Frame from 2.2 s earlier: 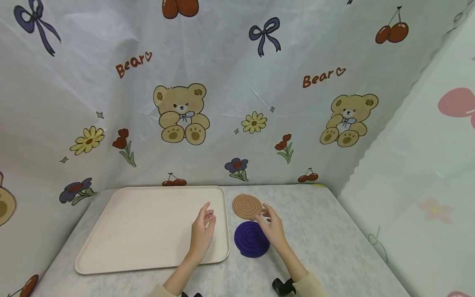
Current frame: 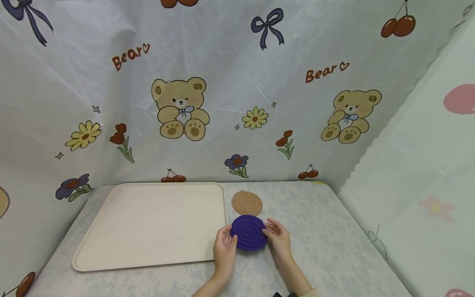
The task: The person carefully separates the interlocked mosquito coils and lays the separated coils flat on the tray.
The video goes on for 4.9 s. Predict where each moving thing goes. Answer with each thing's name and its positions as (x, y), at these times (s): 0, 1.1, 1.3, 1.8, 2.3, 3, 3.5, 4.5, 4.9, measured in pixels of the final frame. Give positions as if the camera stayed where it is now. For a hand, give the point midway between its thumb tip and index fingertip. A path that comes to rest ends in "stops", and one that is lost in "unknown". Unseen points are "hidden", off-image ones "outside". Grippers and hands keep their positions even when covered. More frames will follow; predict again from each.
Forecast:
purple mosquito coil: (249, 233) (215, 207) (205, 202) (198, 201) (199, 201) (200, 201) (196, 197) (171, 194) (158, 196)
purple mosquito coil: (249, 233) (215, 207) (205, 202) (198, 201) (200, 201) (200, 202) (199, 201) (203, 200) (203, 200)
left hand: (237, 232) (196, 202) (185, 199) (179, 200) (179, 198) (179, 198) (174, 197) (152, 197) (141, 202)
right hand: (269, 225) (238, 198) (229, 193) stops

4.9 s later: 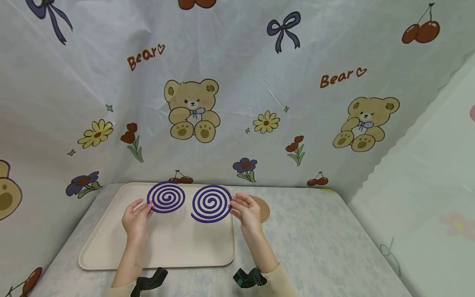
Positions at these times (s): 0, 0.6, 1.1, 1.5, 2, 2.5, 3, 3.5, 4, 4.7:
purple mosquito coil: (166, 197) (159, 205) stops
purple mosquito coil: (212, 204) (211, 204) (211, 205) (211, 206) (205, 205) (195, 201) stops
left hand: (149, 202) (145, 211) (145, 211) (143, 208) (144, 203) (141, 201) (143, 201) (144, 201) (164, 200) (222, 205)
right hand: (235, 199) (234, 200) (233, 200) (232, 201) (225, 202) (214, 198) (211, 198) (216, 199) (236, 200) (266, 203)

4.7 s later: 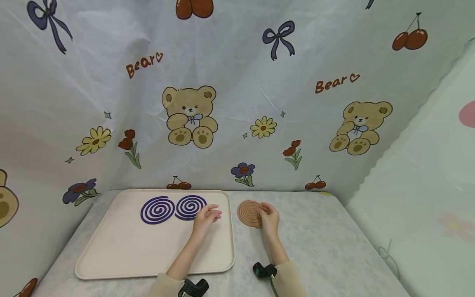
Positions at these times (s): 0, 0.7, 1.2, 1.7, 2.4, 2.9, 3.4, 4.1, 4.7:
tan interlocked mosquito coils: (252, 214) (252, 214) (256, 215) (258, 218) (251, 220) (243, 212) (227, 209) (211, 206) (210, 205)
left hand: (220, 210) (247, 211) (249, 211) (250, 215) (238, 215) (228, 209) (211, 205) (192, 201) (190, 200)
right hand: (264, 207) (269, 210) (271, 211) (270, 211) (266, 210) (261, 206) (248, 203) (234, 200) (237, 197)

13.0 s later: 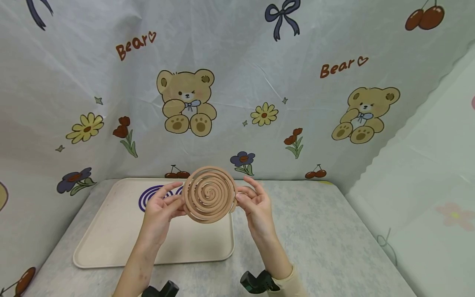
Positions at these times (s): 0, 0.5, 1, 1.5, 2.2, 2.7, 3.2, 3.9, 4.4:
tan interlocked mosquito coils: (209, 194) (207, 195) (210, 194) (209, 196) (210, 195) (210, 206) (216, 220) (219, 214) (220, 213)
left hand: (186, 190) (184, 190) (186, 191) (185, 191) (186, 192) (188, 191) (196, 198) stops

